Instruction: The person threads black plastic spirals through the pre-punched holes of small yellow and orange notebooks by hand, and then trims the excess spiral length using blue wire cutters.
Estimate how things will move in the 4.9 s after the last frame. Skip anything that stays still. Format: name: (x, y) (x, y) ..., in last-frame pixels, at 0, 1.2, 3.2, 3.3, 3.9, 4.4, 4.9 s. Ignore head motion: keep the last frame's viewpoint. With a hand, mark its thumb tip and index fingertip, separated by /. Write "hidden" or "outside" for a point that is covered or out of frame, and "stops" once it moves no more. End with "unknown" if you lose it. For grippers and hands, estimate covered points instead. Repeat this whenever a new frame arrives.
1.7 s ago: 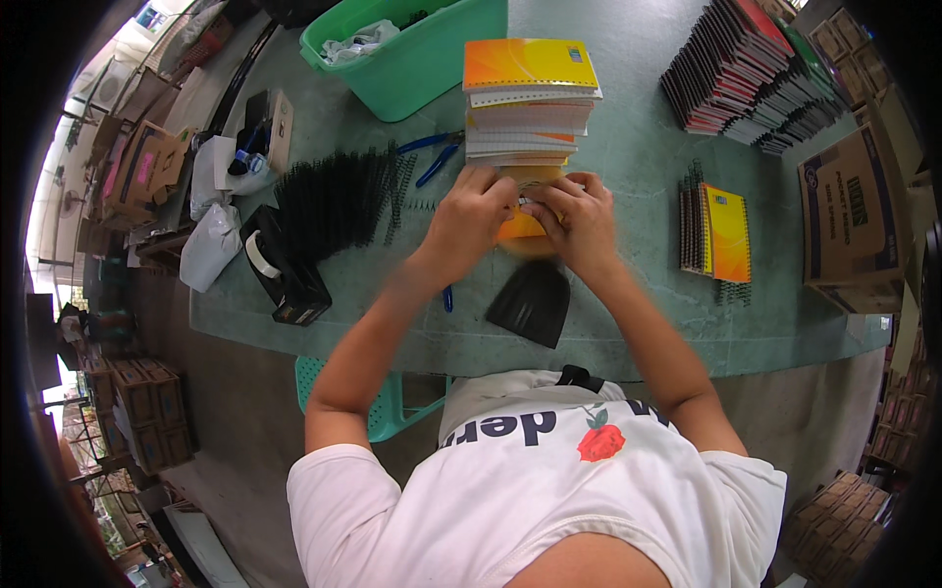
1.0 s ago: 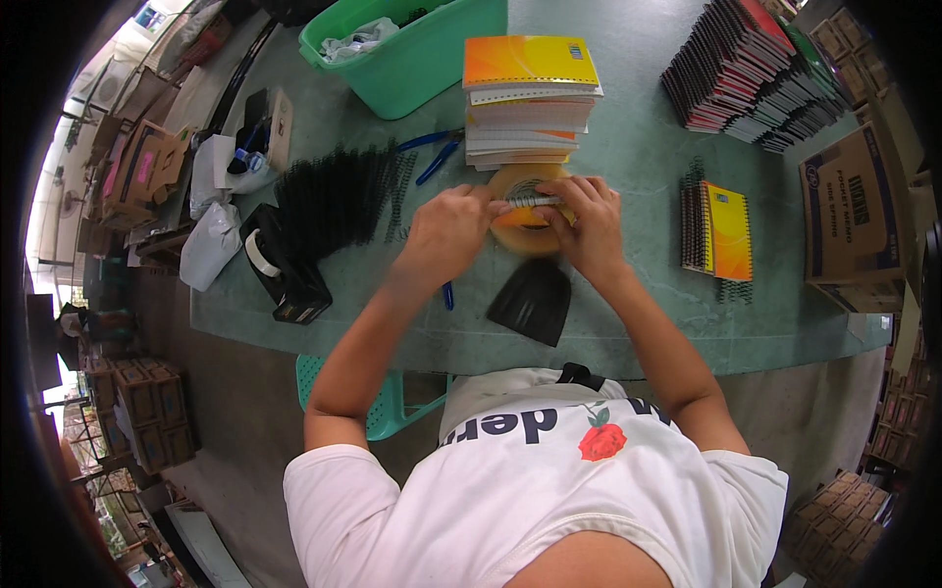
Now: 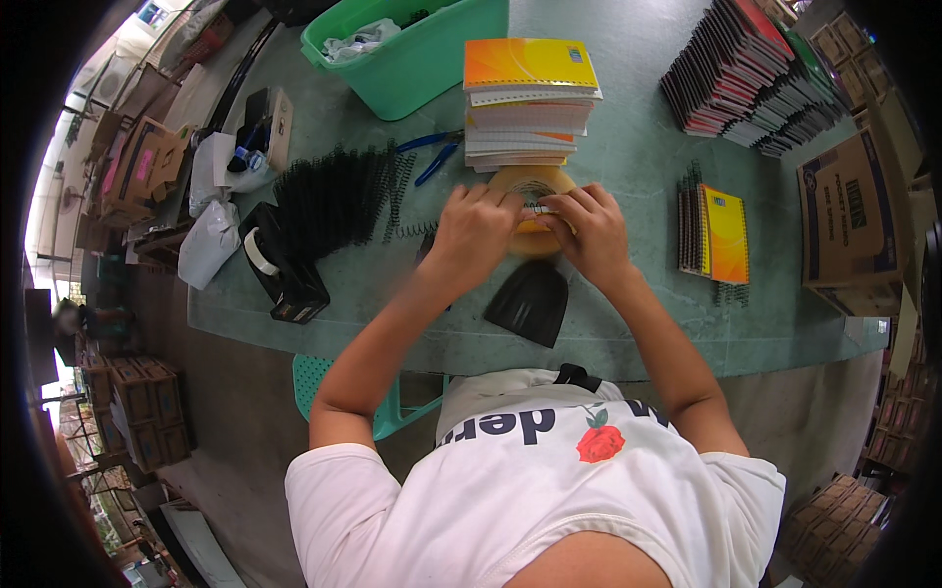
yellow and orange notebook: (536, 220) (542, 219) (567, 215) stops
black plastic spiral: (474, 222) (492, 211) (505, 207) (514, 201) (524, 200) (529, 208) (536, 206)
left hand: (524, 220)/(514, 207) (529, 220)/(526, 196) (553, 217)/(556, 198) (544, 217)/(548, 197) (559, 214)/(556, 193) (568, 220)/(561, 196) (590, 216)/(578, 206)
right hand: (546, 219)/(547, 204) (550, 217)/(556, 197) (561, 220)/(560, 202) (563, 214)/(562, 196) (571, 217)/(568, 203) (580, 217)/(572, 208) (581, 226)/(582, 212)

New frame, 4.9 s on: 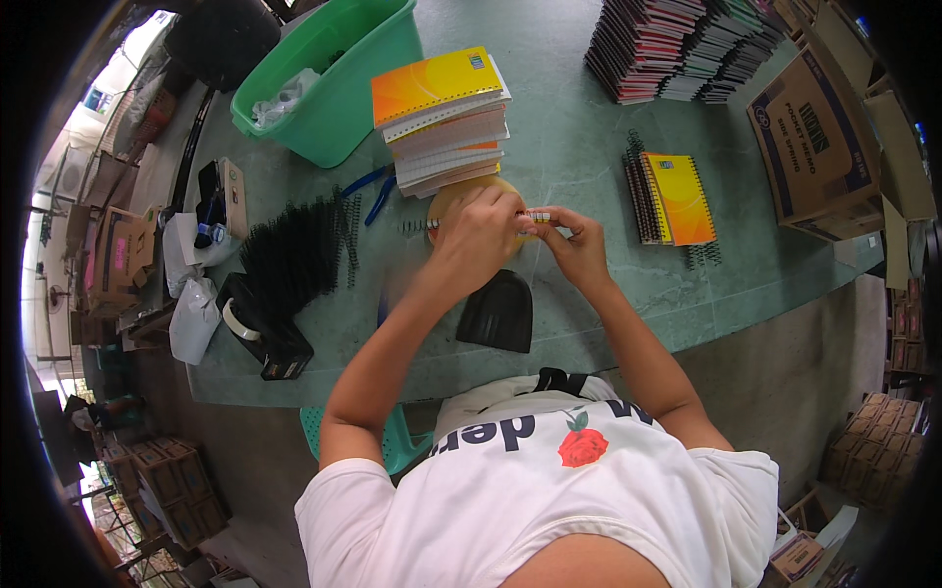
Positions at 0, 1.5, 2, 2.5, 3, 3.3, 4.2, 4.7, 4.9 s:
yellow and orange notebook: (508, 225) (715, 178) (675, 193) stops
yellow and orange notebook: (434, 85) (434, 85) (434, 85) (423, 87) (428, 89) (432, 93) (482, 213) stops
black plastic spiral: (478, 220) (702, 200) (653, 203) hidden hidden hidden (661, 205) stops
black plastic spiral: hidden hidden hidden hidden hidden (335, 223) (397, 273) (398, 260) (405, 264)
left hand: (530, 217)/(518, 210) (494, 220)/(495, 186) (351, 275)/(344, 275) (342, 267)/(329, 271) (373, 254)/(355, 256) (345, 257)/(334, 264) (424, 278)/(408, 226) (416, 241)/(412, 243) (418, 233)/(422, 249)
right hand: (529, 228)/(527, 213) (706, 230)/(701, 197) (676, 245)/(669, 221) (416, 114)/(381, 103) (415, 115)/(385, 113) (413, 111)/(384, 107) (461, 223)/(445, 209) (431, 233)/(441, 209) (434, 228)/(443, 216)

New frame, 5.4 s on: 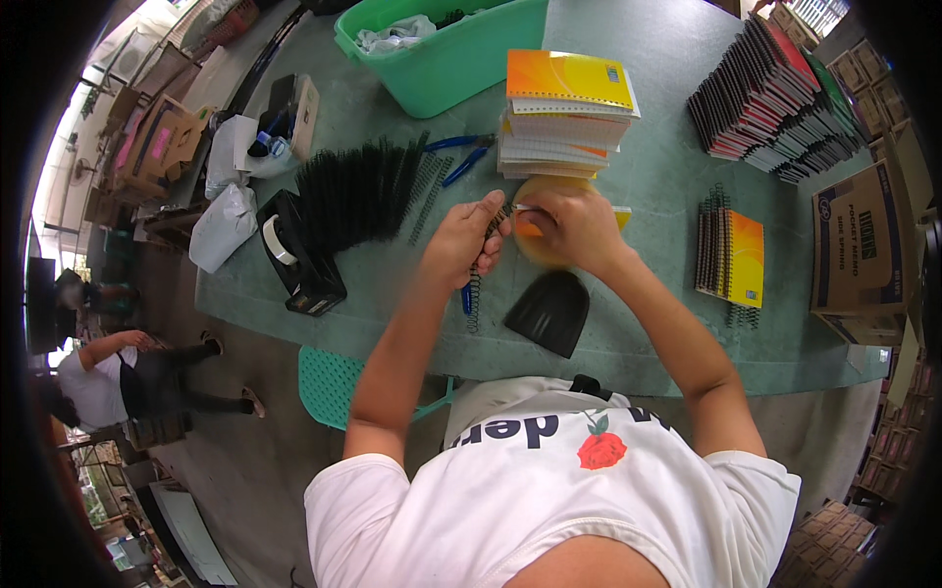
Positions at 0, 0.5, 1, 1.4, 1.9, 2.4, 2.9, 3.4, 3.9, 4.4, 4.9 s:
black plastic spiral: (478, 257) (465, 224) (456, 210) (492, 220) (492, 213) (493, 207) (493, 200) (492, 201) (490, 210) stops
black rubber pad: (549, 313) (549, 313) (549, 313) (548, 259) (503, 196) (498, 189) (551, 257) (535, 253) (544, 336) stops
left hand: (500, 191)/(504, 231) (508, 202)/(496, 190) (520, 226)/(503, 207) (537, 266)/(545, 230) (499, 198)/(503, 167) (484, 189)/(478, 159) (529, 242)/(545, 217) (522, 232)/(544, 208) (526, 221)/(523, 199) (516, 213)/(506, 199) (542, 319)/(544, 282)
right hand: (528, 214)/(529, 206) (536, 212)/(537, 202) (533, 210)/(534, 195) (583, 223)/(576, 203) (571, 213)/(564, 198) (563, 208)/(564, 197) (570, 215)/(570, 201) (568, 219)/(562, 204) (559, 215)/(551, 198) (545, 216)/(544, 201) (543, 215)/(547, 204)

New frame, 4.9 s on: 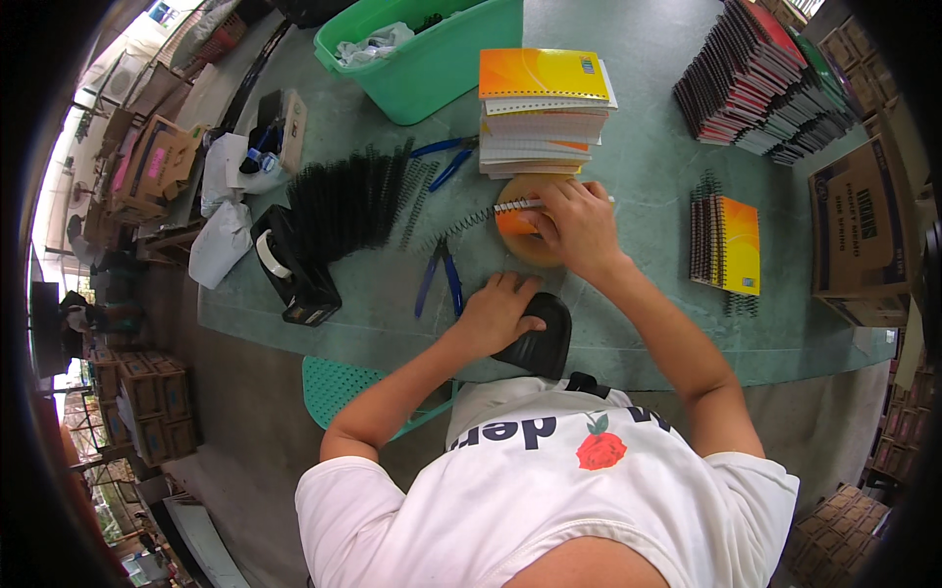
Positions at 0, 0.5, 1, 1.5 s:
black plastic spiral: (473, 219) (471, 220) (469, 209) (498, 189)
black rubber pad: (536, 335) (535, 337) (528, 262) (531, 226)
left hand: (535, 318)/(536, 281) (540, 328)/(545, 291) (522, 256)/(526, 221) (505, 209)/(521, 183)
right hand: (527, 214)/(530, 203) (530, 209)/(534, 195) (566, 213)/(566, 199) (574, 217)/(568, 197)

